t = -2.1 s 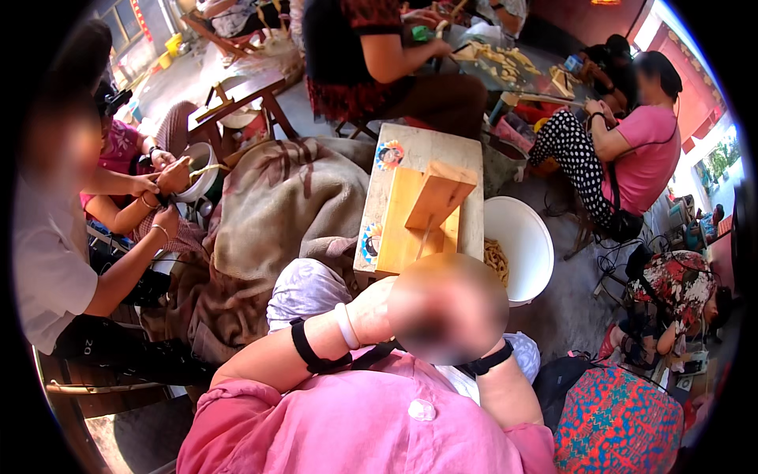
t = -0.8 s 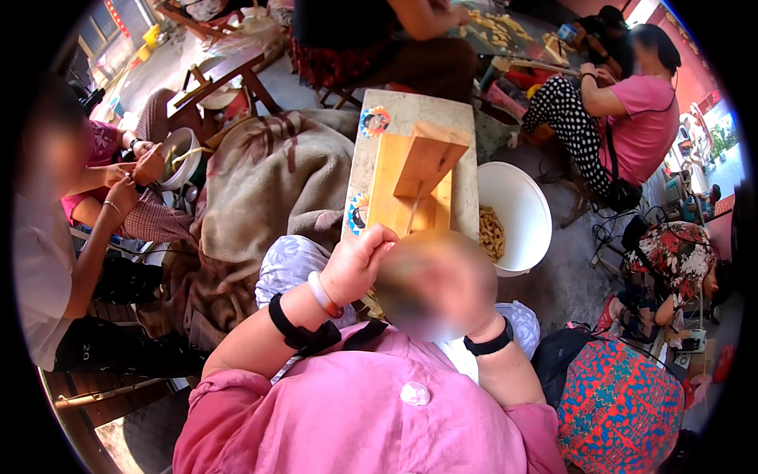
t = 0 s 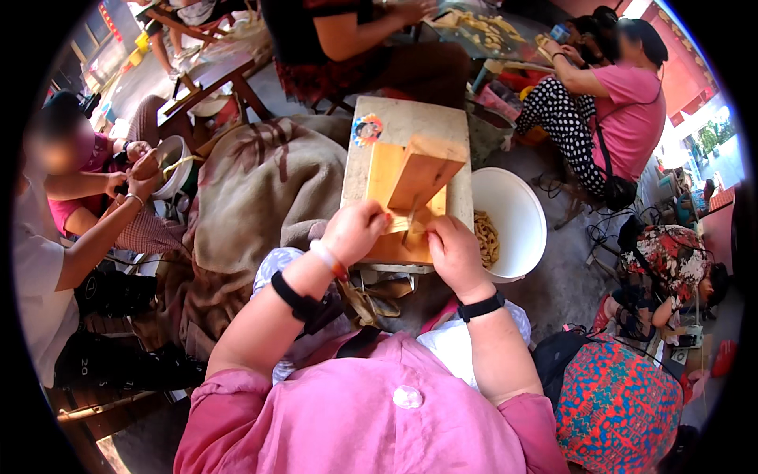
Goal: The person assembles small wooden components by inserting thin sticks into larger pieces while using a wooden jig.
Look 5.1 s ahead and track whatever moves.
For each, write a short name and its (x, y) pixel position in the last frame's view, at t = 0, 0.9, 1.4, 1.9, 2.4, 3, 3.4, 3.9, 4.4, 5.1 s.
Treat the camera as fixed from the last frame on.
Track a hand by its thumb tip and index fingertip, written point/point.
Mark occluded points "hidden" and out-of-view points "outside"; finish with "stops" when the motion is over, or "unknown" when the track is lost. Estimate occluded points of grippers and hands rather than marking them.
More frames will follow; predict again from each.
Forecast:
long pale yellow strip: (403, 223) (387, 262) (386, 321) (408, 289) (406, 282) (397, 285) (406, 296) (402, 243) (363, 295) (402, 266)
left hand: (386, 215)/(380, 219) (376, 269)/(392, 246) (400, 309)/(405, 299) (408, 295)/(412, 283) (402, 281)/(410, 275) (393, 256)/(394, 258) (401, 271)/(402, 266) (386, 235)/(380, 244) (391, 246)/(394, 245) (395, 267)/(417, 247)
right hand: (435, 229)/(437, 226) (392, 310)/(383, 298) (404, 301)/(404, 299) (413, 287)/(415, 270) (422, 287)/(420, 282) (412, 299)/(419, 299) (404, 303)/(413, 297) (431, 246)/(429, 237) (485, 235)/(491, 208) (405, 308)/(398, 297)

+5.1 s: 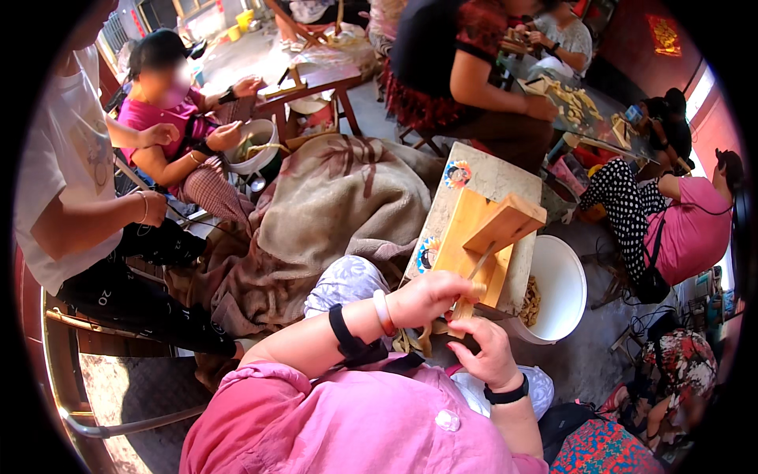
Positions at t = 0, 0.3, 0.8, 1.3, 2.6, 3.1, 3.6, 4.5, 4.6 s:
long pale yellow strip: (465, 301) (458, 333) (479, 324) (478, 313) (456, 307) (470, 266) (446, 259) (446, 278) (449, 279)
small yellow knotted piece: hidden hidden hidden hidden hidden hidden (518, 270) (539, 265) (537, 263)
left hand: (458, 300)/(483, 289) (459, 333)/(458, 326) (465, 329)/(479, 322) (470, 323)/(474, 316) (462, 285)/(463, 285) (458, 257)/(449, 262) (445, 273)/(448, 266) (443, 283)/(445, 282) (442, 284)/(447, 283)
right hand: (456, 339)/(456, 326) (463, 325)/(468, 320) (486, 314)/(484, 307) (491, 317)/(499, 314) (468, 318)/(475, 317) (492, 276)/(493, 272) (520, 278)/(530, 260) (549, 272)/(549, 263) (548, 270)/(549, 261)

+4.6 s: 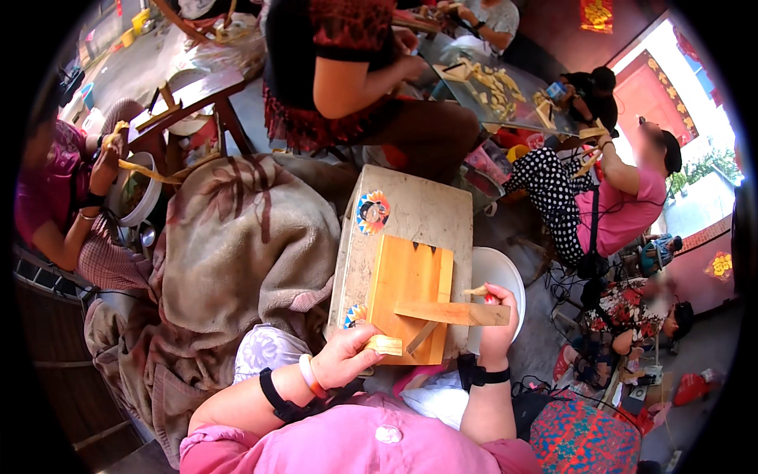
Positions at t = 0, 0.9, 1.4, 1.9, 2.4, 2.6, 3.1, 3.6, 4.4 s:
long pale yellow strip: (385, 345) (375, 354) (373, 364) (416, 412) (415, 394) (412, 385) (404, 402) (404, 399) (393, 416)
small yellow knotted piece: (475, 292) (468, 283) (490, 309) (496, 329) (501, 351) hidden hidden hidden hidden
left hand: (379, 354)/(383, 348) (370, 360)/(375, 353) (368, 367)/(381, 363) (401, 400)/(427, 385) (410, 403)/(413, 391) (405, 390)/(407, 378) (398, 401)/(399, 398) (398, 397)/(392, 401) (388, 414)/(393, 409)
right hand: (488, 298)/(489, 289) (477, 291)/(479, 281) (505, 315)/(509, 309) (429, 406)/(433, 404) (500, 360)/(514, 353) (446, 398)/(458, 377) (416, 412)/(411, 399) (423, 406)/(419, 401) (401, 419)/(401, 415)

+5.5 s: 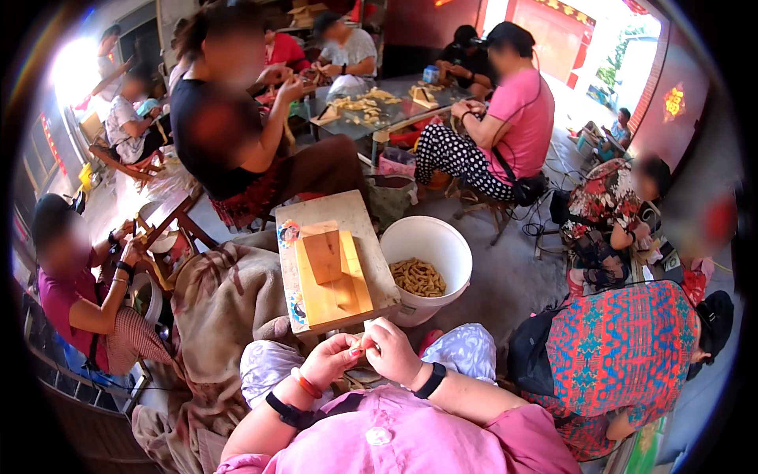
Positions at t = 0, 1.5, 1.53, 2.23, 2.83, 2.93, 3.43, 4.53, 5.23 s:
long pale yellow strip: (360, 348) (346, 342) (345, 340) (335, 312) (316, 331) (339, 336) (353, 371) (342, 337) (336, 337)
left hand: (355, 354)/(358, 351) (339, 323)/(337, 319) (336, 321)/(334, 318) (326, 315)/(327, 319) (318, 332)/(322, 333) (332, 339)/(338, 332) (352, 366)/(352, 359) (344, 345)/(345, 337) (319, 319)/(324, 323)
right hand: (370, 346)/(368, 342) (362, 346)/(365, 339) (363, 343)/(365, 336) (404, 276)/(401, 261) (361, 349)/(345, 337) (350, 368)/(336, 358) (355, 359)/(354, 355) (354, 343)/(355, 334) (357, 341)/(362, 350)

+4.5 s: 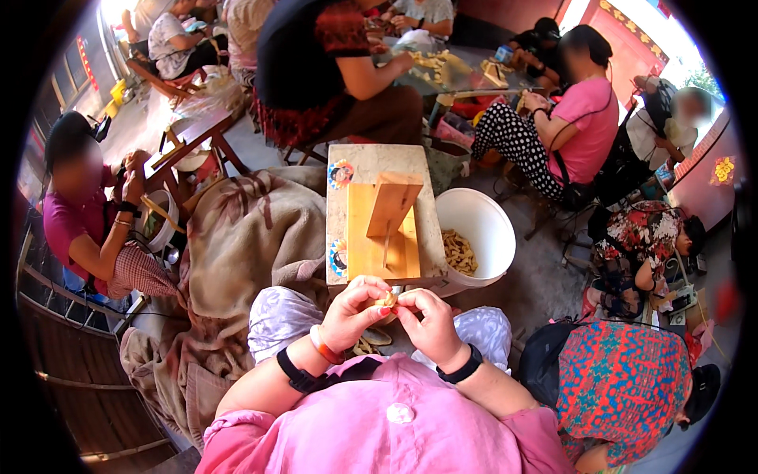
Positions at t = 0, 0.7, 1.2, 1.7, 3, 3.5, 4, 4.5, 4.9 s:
long pale yellow strip: (386, 301) (378, 300) (384, 306) (348, 261) (379, 335) (393, 337) (385, 322) (387, 317) (382, 326)
left hand: (386, 311)/(389, 303) (363, 276)/(367, 281) (381, 290)/(386, 290) (358, 266)/(369, 269) (380, 340)/(380, 332) (380, 346)/(391, 336) (382, 326)/(386, 320) (377, 320)/(387, 314) (362, 313)/(365, 313)
right hand: (397, 310)/(400, 302) (401, 309)/(403, 320) (397, 309)/(402, 304) (392, 316)/(389, 306) (386, 338)/(386, 336) (394, 325)/(390, 321) (400, 322)/(403, 317) (386, 325)/(391, 322) (403, 328)/(405, 340)

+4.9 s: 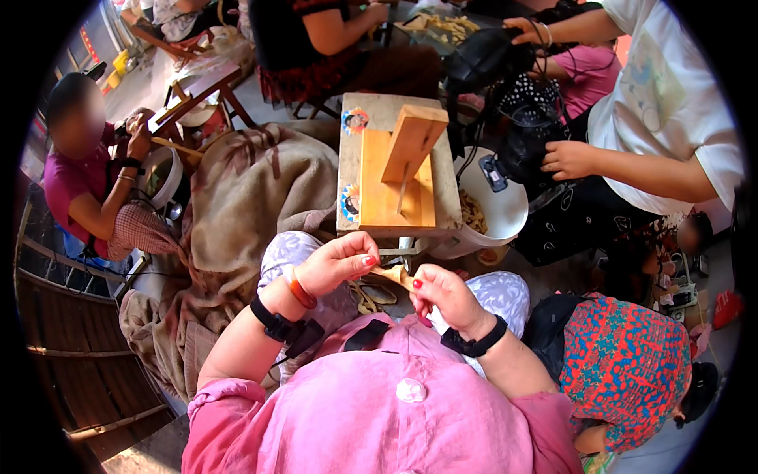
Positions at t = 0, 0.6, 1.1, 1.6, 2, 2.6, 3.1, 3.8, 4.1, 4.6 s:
long pale yellow strip: (393, 275) (406, 248) (404, 198) (384, 225) (409, 271) hidden hidden hidden hidden hidden
small yellow knotted piece: hidden hidden hidden (427, 229) (434, 266) (513, 193) hidden hidden hidden hidden
left hand: (373, 259)/(376, 261) (392, 250)/(389, 242) (388, 197)/(387, 199) (371, 221)/(388, 214) (407, 275)/(414, 257) (333, 244)/(343, 230) (271, 227)/(277, 221) (341, 282)/(339, 281) (332, 291)/(330, 292) (318, 249)/(317, 250)
right hand: (415, 278)/(417, 291) (424, 254)/(427, 249) (423, 203)/(423, 195) (436, 230)/(431, 215) (437, 269)/(436, 249) (500, 219)/(515, 193) (403, 303)/(400, 293) (413, 304)/(414, 298) (411, 304)/(411, 297) (402, 302)/(402, 293)

